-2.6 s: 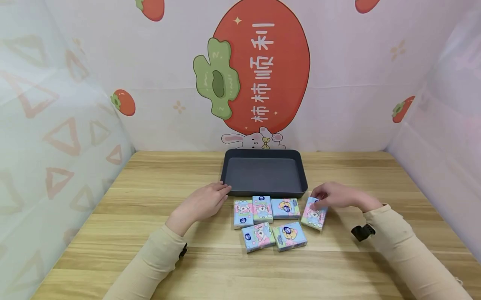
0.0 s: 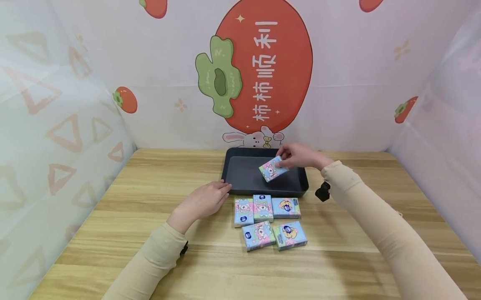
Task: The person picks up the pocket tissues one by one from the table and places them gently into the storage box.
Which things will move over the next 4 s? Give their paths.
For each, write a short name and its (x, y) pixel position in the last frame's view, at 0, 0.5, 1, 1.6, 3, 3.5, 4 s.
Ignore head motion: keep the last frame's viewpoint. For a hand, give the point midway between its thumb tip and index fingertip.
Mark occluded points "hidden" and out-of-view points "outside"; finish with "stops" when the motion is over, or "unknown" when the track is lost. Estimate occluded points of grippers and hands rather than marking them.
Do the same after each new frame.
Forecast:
blue tissue pack with pink cartoon: (273, 169) (264, 165) (258, 165) (252, 162) (248, 159) (242, 160) (238, 160)
right hand: (274, 162) (266, 160) (260, 159) (255, 159) (250, 158) (247, 156) (243, 158)

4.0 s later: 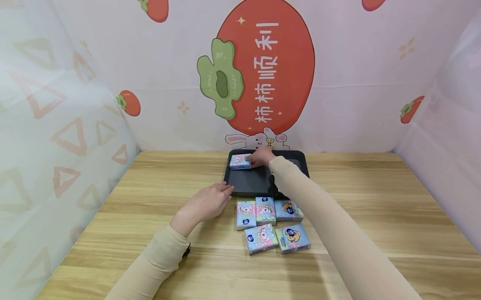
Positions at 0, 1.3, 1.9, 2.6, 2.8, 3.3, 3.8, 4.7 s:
right hand: (245, 160) (246, 161) (247, 158) (253, 156) (254, 158) (260, 162) (269, 169) (279, 189)

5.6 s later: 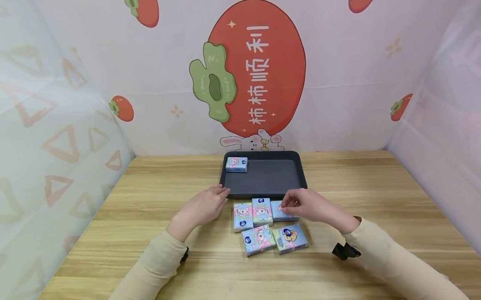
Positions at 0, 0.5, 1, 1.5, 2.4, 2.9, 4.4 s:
right hand: (280, 212) (285, 223) (287, 232) (287, 237) (288, 240) (289, 242) (293, 234)

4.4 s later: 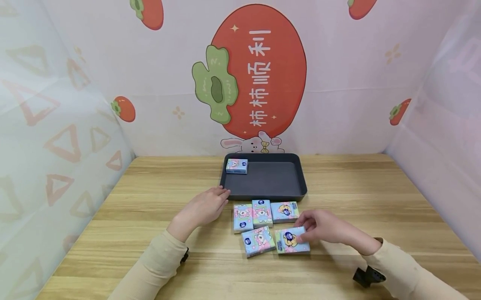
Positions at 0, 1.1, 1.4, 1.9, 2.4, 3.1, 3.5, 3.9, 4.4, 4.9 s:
blue tissue pack with yellow cartoon: (292, 241) (289, 221) (286, 213) (283, 204) (281, 195) (273, 181) (270, 176) (268, 173) (266, 168) (265, 166)
right hand: (293, 236) (290, 216) (289, 208) (286, 198) (284, 190) (275, 177) (273, 172) (269, 168) (266, 164) (266, 161)

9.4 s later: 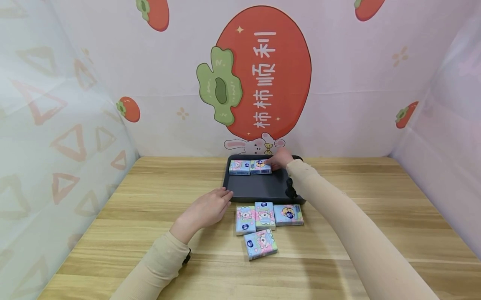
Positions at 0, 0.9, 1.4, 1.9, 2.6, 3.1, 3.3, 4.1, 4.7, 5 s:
right hand: (266, 160) (266, 160) (266, 160) (266, 159) (267, 160) (269, 151) (268, 152) (270, 163) (275, 172) (280, 179)

